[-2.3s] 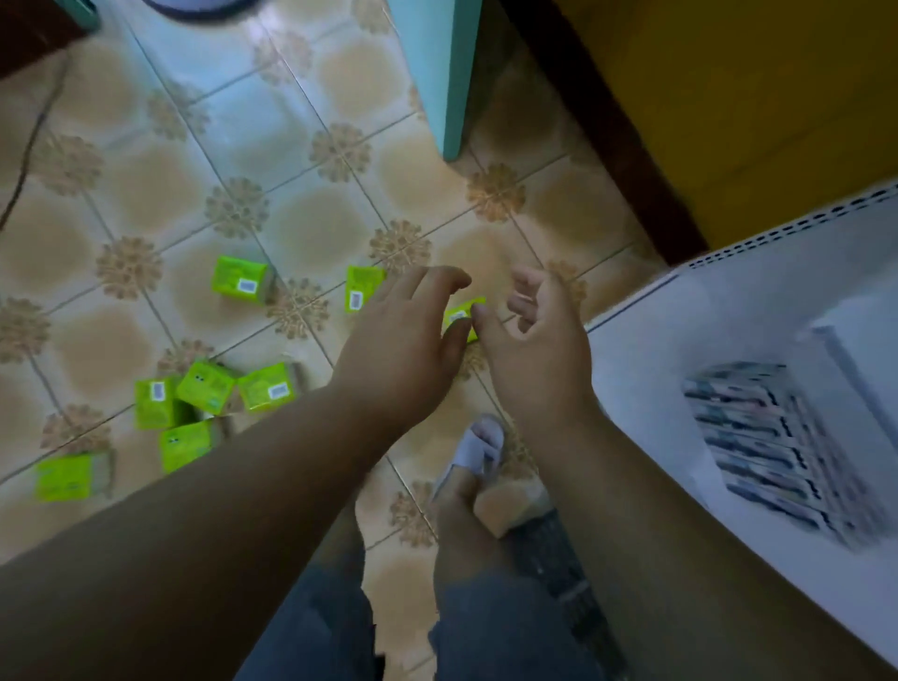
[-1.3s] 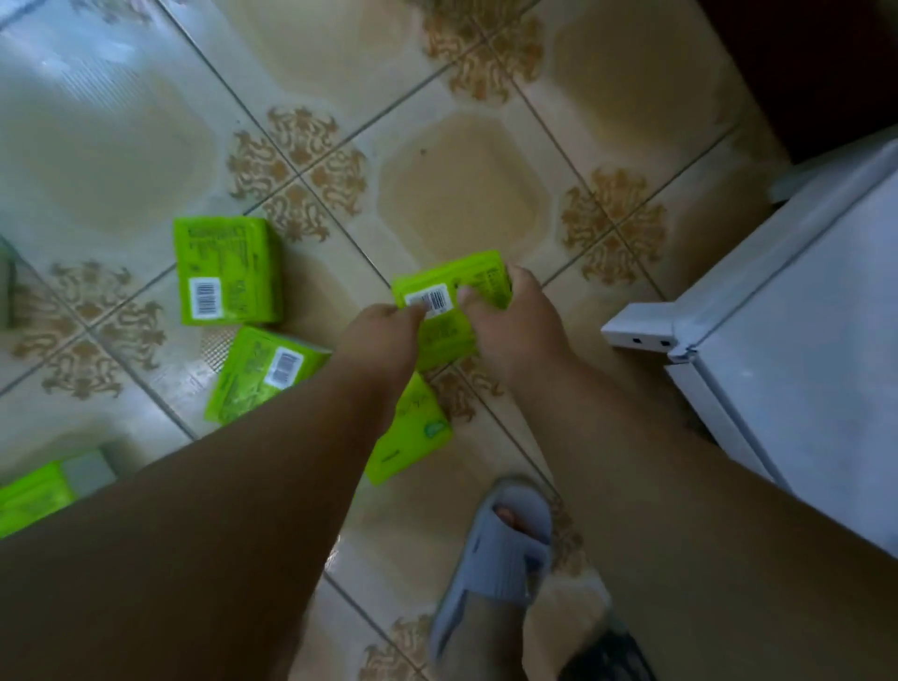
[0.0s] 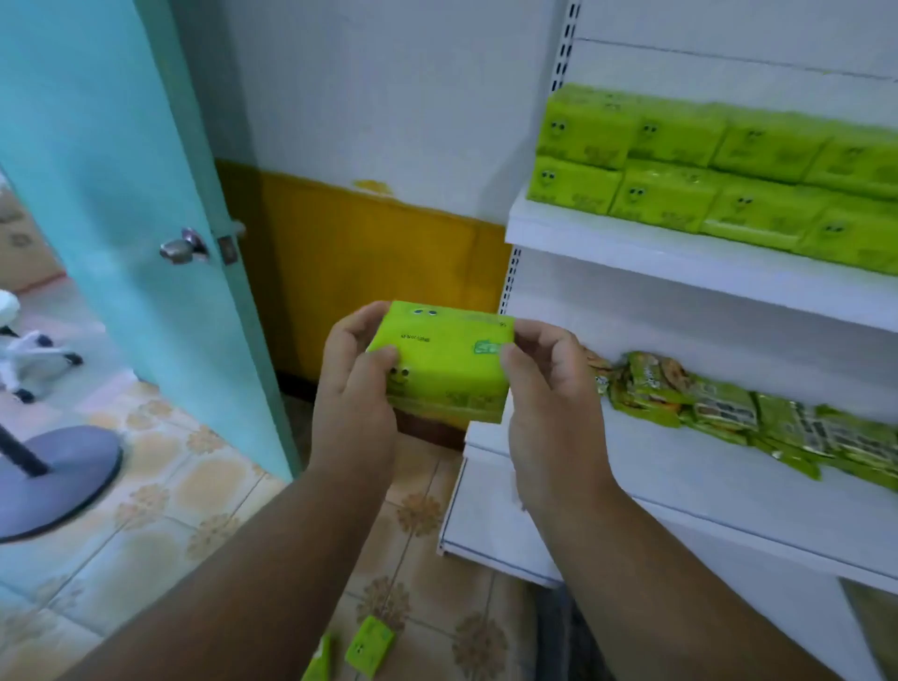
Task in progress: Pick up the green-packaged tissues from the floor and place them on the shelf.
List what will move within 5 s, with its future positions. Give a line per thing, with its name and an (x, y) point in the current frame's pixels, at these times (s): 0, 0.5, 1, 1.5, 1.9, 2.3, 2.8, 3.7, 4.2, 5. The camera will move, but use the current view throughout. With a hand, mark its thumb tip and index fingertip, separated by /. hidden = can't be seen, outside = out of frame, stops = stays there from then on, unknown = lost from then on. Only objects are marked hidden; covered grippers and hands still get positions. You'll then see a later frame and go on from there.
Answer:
green tissue pack: (443, 359) (648, 401) (544, 346) (559, 254) (572, 224) (661, 195) (706, 135) (680, 130) stops
left hand: (386, 352)/(392, 306) (563, 309)/(571, 331) (497, 256)/(530, 285) (475, 189)/(532, 211) (494, 125)/(530, 150) (636, 168)/(593, 125) (674, 135)/(671, 106) (587, 173)/(590, 149) (234, 349)/(238, 321) (340, 626)/(337, 606)
right hand: (505, 346)/(505, 324) (759, 359)/(718, 354) (617, 292)/(636, 269) (658, 240)/(662, 204) (662, 235)/(676, 216) (713, 209)/(752, 187) (749, 141)/(783, 114) (616, 166)/(641, 139) (250, 339)/(259, 317) (343, 616)/(349, 601)

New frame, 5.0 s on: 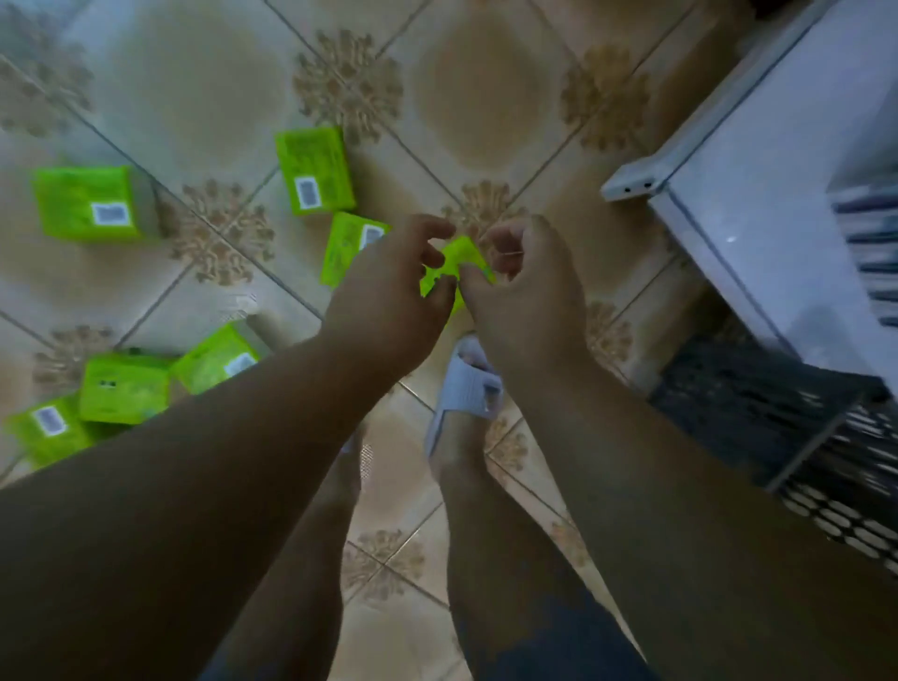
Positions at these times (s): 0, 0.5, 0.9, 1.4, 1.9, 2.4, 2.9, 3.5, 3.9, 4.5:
green tissue pack: (456, 270) (452, 272) (476, 218) hidden hidden hidden hidden hidden hidden hidden
left hand: (448, 279)/(451, 232) (432, 286)/(404, 261) (473, 226)/(421, 198) unknown
right hand: (464, 265)/(485, 237) (462, 274)/(502, 249) (485, 225)/(547, 188) unknown

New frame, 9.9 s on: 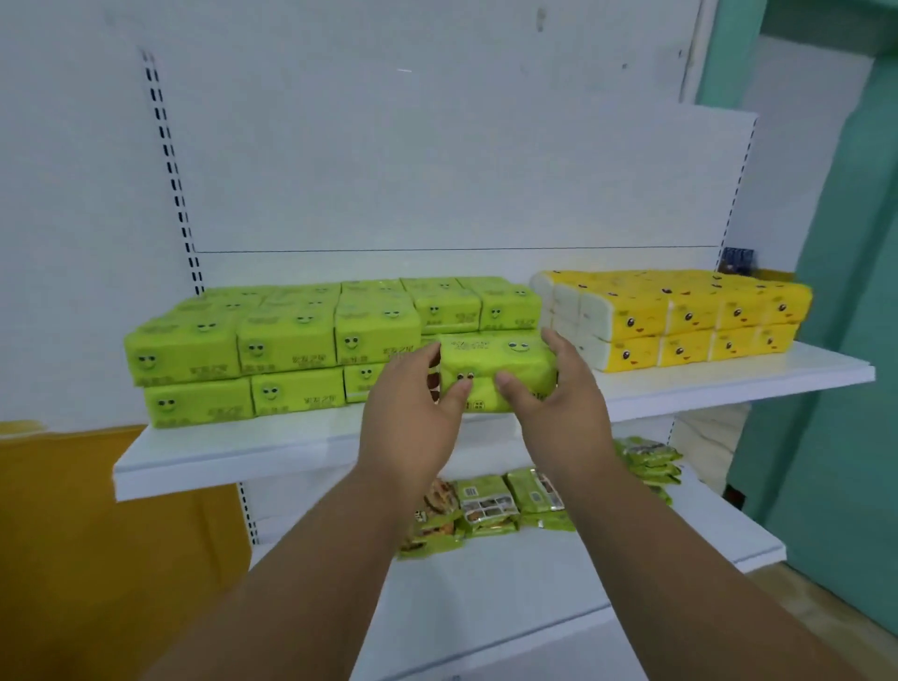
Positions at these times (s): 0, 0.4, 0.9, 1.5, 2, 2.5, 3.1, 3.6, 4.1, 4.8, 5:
green tissue pack: (495, 369) (472, 323) (463, 324) stops
green tissue pack: outside outside outside outside outside outside outside outside hidden outside (558, 590)
left hand: (469, 377)/(441, 336) (453, 336)/(436, 310) (439, 340)/(434, 317) (268, 617)/(245, 576) unknown
right hand: (497, 369)/(545, 323) (477, 330)/(504, 303) (464, 337)/(490, 304) (301, 597)/(312, 545) unknown

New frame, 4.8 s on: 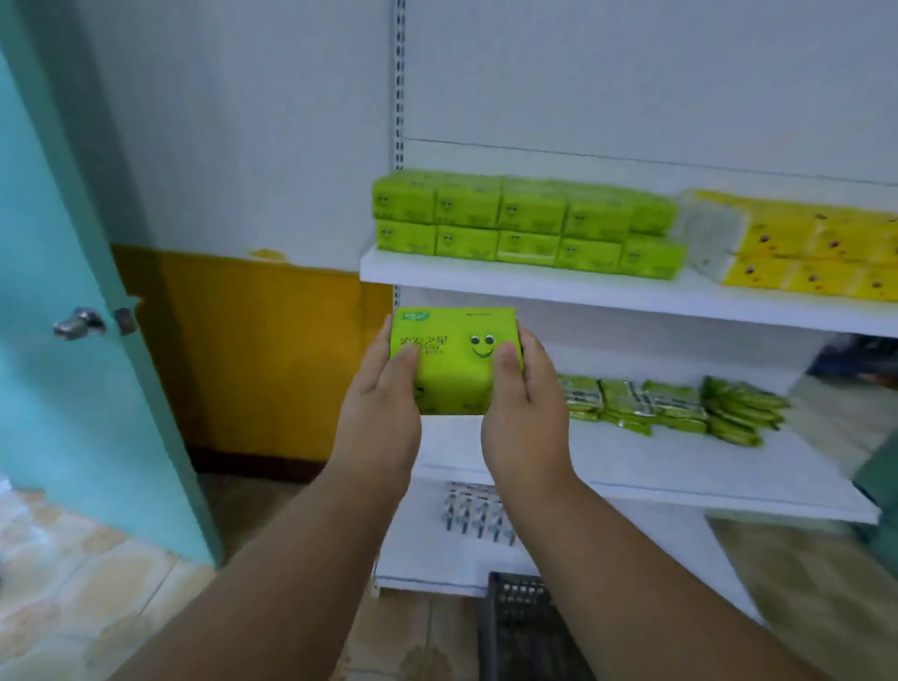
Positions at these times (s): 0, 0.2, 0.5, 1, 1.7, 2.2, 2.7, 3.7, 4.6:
green tissue pack: (455, 359) (623, 322) (693, 275) (677, 227) (651, 216) (659, 221) stops
left hand: (398, 347)/(399, 313) (571, 304)/(561, 271) (654, 254)/(641, 227) (671, 214)/(644, 206) (637, 234)/(622, 211) (666, 211)/(657, 190) (581, 351)/(569, 329) outside outside
right hand: (508, 342)/(511, 318) (685, 306)/(683, 285) (753, 261)/(749, 247) (726, 217)/(711, 212) (692, 207)/(677, 213) (700, 199)/(716, 184) (579, 341)/(572, 293) outside outside

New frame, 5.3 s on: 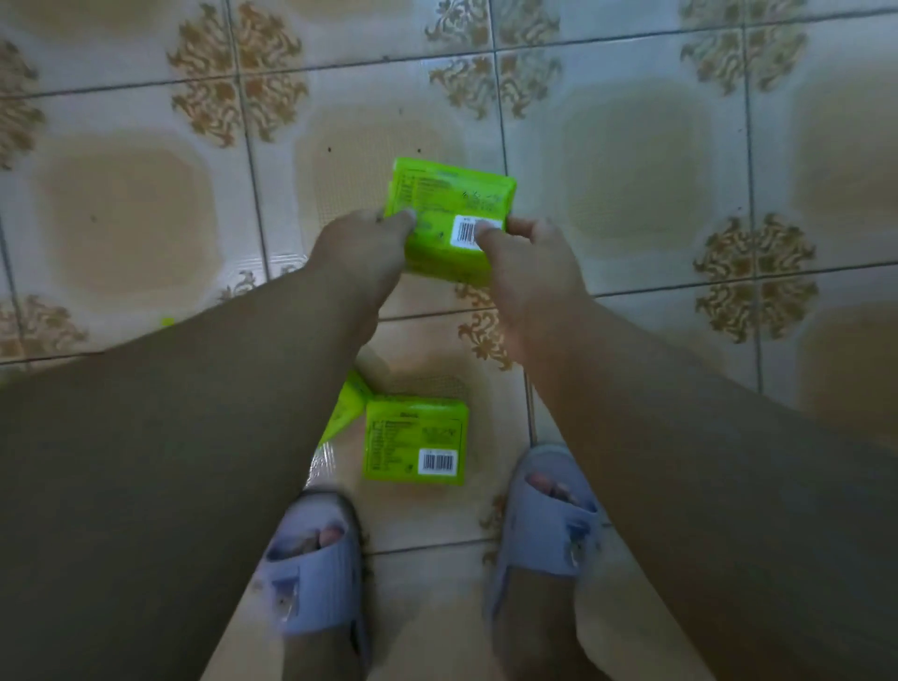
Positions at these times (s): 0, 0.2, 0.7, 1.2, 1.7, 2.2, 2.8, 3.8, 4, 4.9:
green tissue pack: (449, 220) (416, 218) hidden hidden hidden hidden hidden hidden hidden hidden
left hand: (409, 209)/(411, 228) (367, 177)/(376, 233) unknown
right hand: (475, 226)/(490, 225) (462, 240)/(553, 216) unknown

